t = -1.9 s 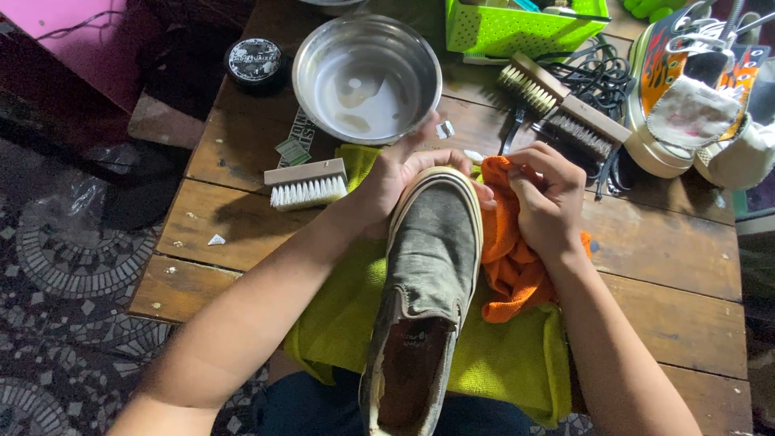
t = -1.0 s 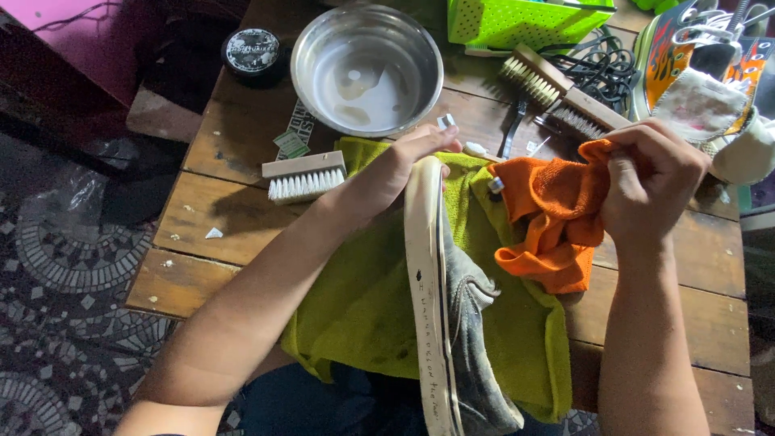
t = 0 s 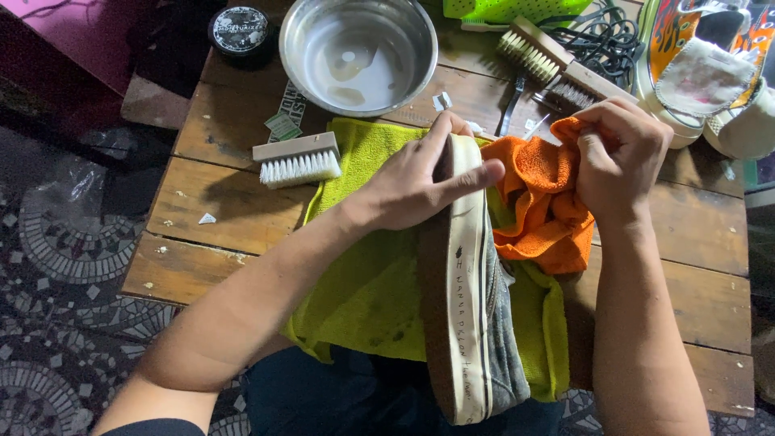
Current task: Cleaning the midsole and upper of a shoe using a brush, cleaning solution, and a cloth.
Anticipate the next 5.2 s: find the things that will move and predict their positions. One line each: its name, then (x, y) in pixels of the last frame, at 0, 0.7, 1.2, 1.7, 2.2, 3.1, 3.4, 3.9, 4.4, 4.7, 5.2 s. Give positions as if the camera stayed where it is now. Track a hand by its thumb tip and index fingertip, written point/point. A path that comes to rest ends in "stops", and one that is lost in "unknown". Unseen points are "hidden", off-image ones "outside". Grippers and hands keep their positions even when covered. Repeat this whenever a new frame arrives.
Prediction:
grey slip-on shoe: (472, 285) (477, 282) (422, 245) (428, 250) (426, 216) (431, 215) (430, 214) (439, 230) (435, 249) (429, 247) (434, 243)
orange cloth: (539, 200) (539, 203) (555, 227) (530, 219) stops
wooden toothbrush: (483, 133) (483, 133) (483, 133) (512, 143) (541, 127) (453, 294) (455, 292) (567, 83) (407, 56) (399, 64) (419, 60)
left hand: (493, 175)/(472, 150) (485, 228)/(486, 148) (429, 171)/(450, 112) (463, 210)/(475, 102) (447, 156)/(453, 81) (459, 154)/(469, 73) (464, 153)/(467, 70) (492, 205)/(449, 75) (481, 207)/(450, 87) (469, 221)/(434, 75) (468, 228)/(429, 157)
right hand: (589, 142)/(572, 127) (571, 144)/(551, 131) (589, 183)/(556, 202) (518, 150)/(518, 137) (552, 128)/(552, 127) (406, 288)/(468, 294) (413, 289)/(473, 293) (557, 115)/(557, 88) (439, 59)/(422, 51) (428, 69)/(408, 62) (458, 66)/(448, 51)

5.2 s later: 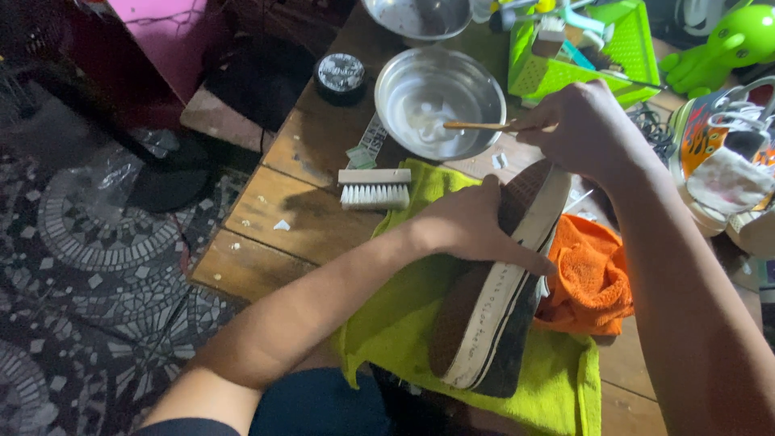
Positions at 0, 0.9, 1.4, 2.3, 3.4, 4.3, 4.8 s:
grey slip-on shoe: (503, 285) (503, 291) (501, 291) (501, 286) (513, 245) (518, 233) (513, 236)
wooden toothbrush: (494, 127) (482, 138) (476, 139) (496, 128) (672, 198) (562, 290) (550, 296)
left hand: (552, 273)/(497, 209) (559, 271)/(502, 202) (554, 267)/(500, 205) (552, 268)/(492, 174) (548, 227)/(532, 171) (570, 214)/(543, 141) (565, 214)/(539, 144)
right hand: (525, 137)/(517, 124) (496, 151)/(494, 143) (494, 153)/(494, 142) (527, 139)/(521, 128) (672, 209)/(674, 218) (564, 274)/(578, 272) (514, 317)/(554, 275)

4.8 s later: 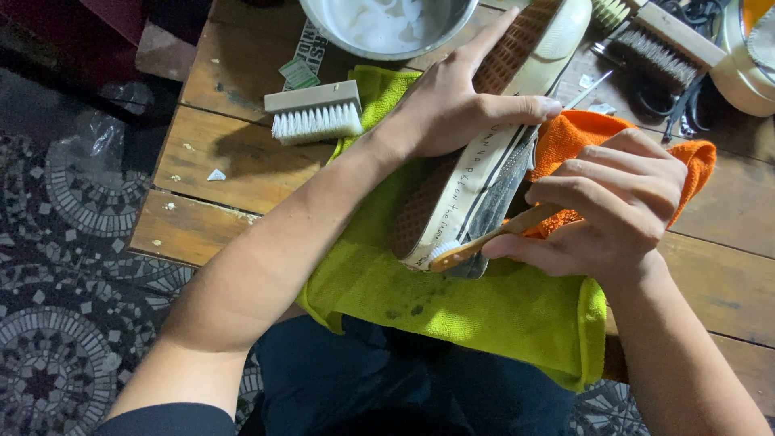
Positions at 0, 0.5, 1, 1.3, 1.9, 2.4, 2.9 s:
wooden toothbrush: (506, 230) (500, 225) (486, 238) (487, 237) (487, 240) (470, 262) (462, 266)
left hand: (552, 107)/(525, 7) (541, 105)/(517, 10) (533, 102)/(513, 8) (529, 100)/(513, 8) (523, 97)/(510, 16) (527, 100)/(515, 23) (533, 100)/(509, 10)
right hand: (479, 253)/(535, 194) (475, 242)/(540, 208) (449, 262)/(503, 240) (453, 261)/(519, 230) (446, 271)/(538, 236) (429, 280)/(480, 259) (426, 281)/(497, 285)

